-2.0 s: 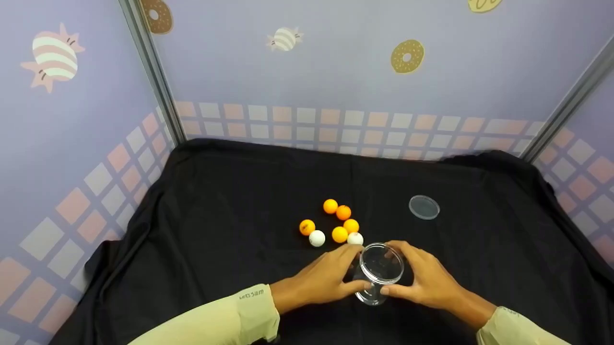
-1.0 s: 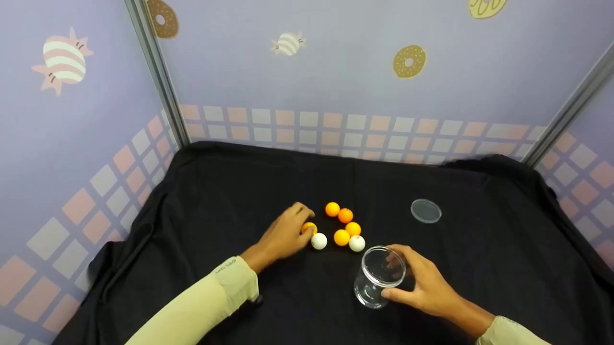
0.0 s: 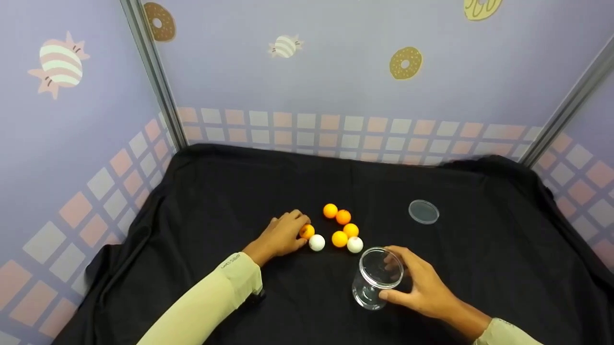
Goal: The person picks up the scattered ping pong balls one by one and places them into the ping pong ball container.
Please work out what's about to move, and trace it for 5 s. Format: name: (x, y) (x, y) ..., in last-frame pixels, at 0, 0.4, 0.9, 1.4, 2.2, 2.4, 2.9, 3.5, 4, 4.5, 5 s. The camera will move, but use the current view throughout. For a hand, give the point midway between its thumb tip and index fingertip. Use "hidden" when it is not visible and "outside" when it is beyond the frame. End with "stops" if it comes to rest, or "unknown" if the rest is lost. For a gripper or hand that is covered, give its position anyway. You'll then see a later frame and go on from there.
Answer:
orange ping pong ball: (307, 231) (304, 232) (319, 228) (350, 241) (384, 259) (386, 261) (387, 261) (379, 294) stops
left hand: (306, 229) (304, 229) (317, 225) (348, 237) (380, 256) (383, 257) (383, 257) (380, 257) (373, 249) (352, 228) (332, 223)

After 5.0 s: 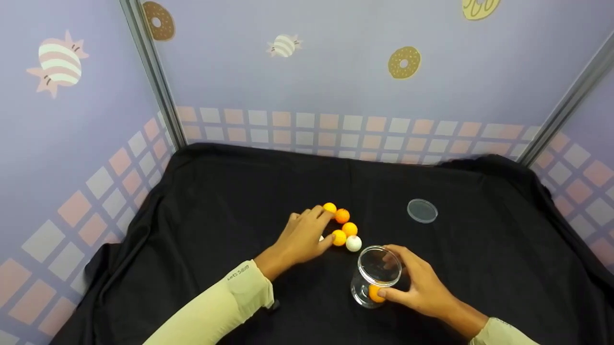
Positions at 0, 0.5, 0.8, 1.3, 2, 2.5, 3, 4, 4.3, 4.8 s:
white ping pong ball: (320, 240) (320, 240) (317, 241) (317, 241) (317, 241) (318, 241) (319, 241) (339, 237) (351, 239) (365, 245)
left hand: (331, 222) (317, 229) (316, 233) (315, 238) (316, 239) (315, 239) (316, 239) (338, 234) (348, 237) (362, 243)

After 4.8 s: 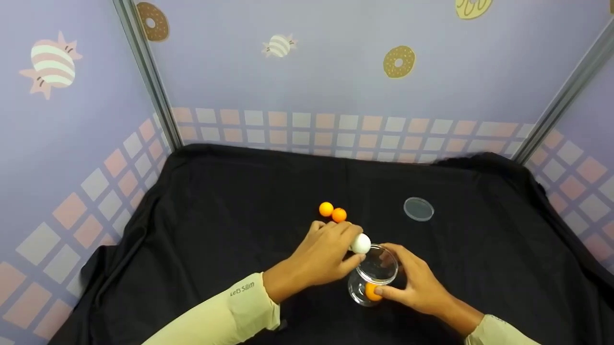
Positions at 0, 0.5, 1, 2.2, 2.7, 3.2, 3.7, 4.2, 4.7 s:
white ping pong ball: (361, 243) (371, 251) (376, 257) (376, 259) (375, 259) (373, 261) (370, 267) (367, 273) (367, 273)
left hand: (358, 241) (368, 249) (372, 255) (372, 257) (372, 257) (372, 256) (372, 254) (369, 240) (359, 222)

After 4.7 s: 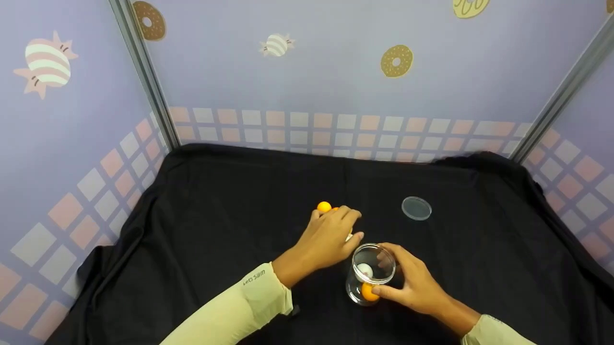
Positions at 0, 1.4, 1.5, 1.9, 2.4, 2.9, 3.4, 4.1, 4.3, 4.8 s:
left hand: (357, 222) (351, 234) (351, 236) (349, 236) (348, 238) (346, 241) (345, 241) (347, 237) (349, 236) (353, 231)

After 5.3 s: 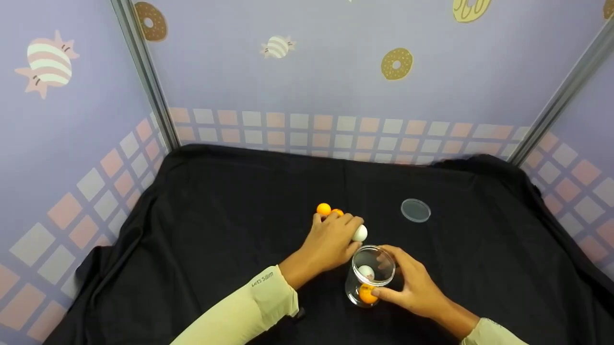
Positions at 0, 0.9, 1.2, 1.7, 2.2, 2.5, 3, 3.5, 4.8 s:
white ping pong ball: (359, 233) (365, 239) (373, 248) (377, 257) (377, 257) (376, 256) (376, 255) (360, 280) (360, 280)
left hand: (356, 229) (363, 235) (371, 244) (375, 255) (375, 254) unknown

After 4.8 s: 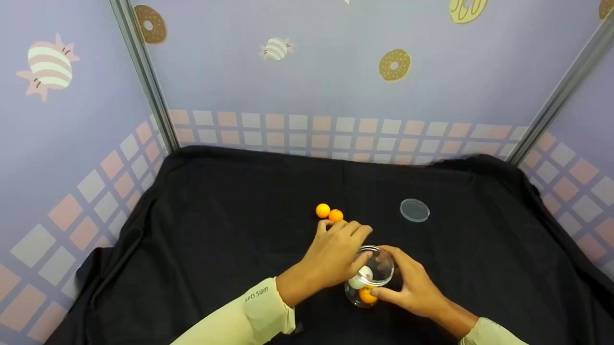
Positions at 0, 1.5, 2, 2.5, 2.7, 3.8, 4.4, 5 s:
orange ping pong ball: (322, 239) (322, 239) (324, 238) (324, 238) (323, 239) (327, 236) (334, 234) (339, 235)
left hand: (367, 238) (327, 226) (323, 232) (322, 234) (322, 233) (326, 231) (333, 229) (337, 232)

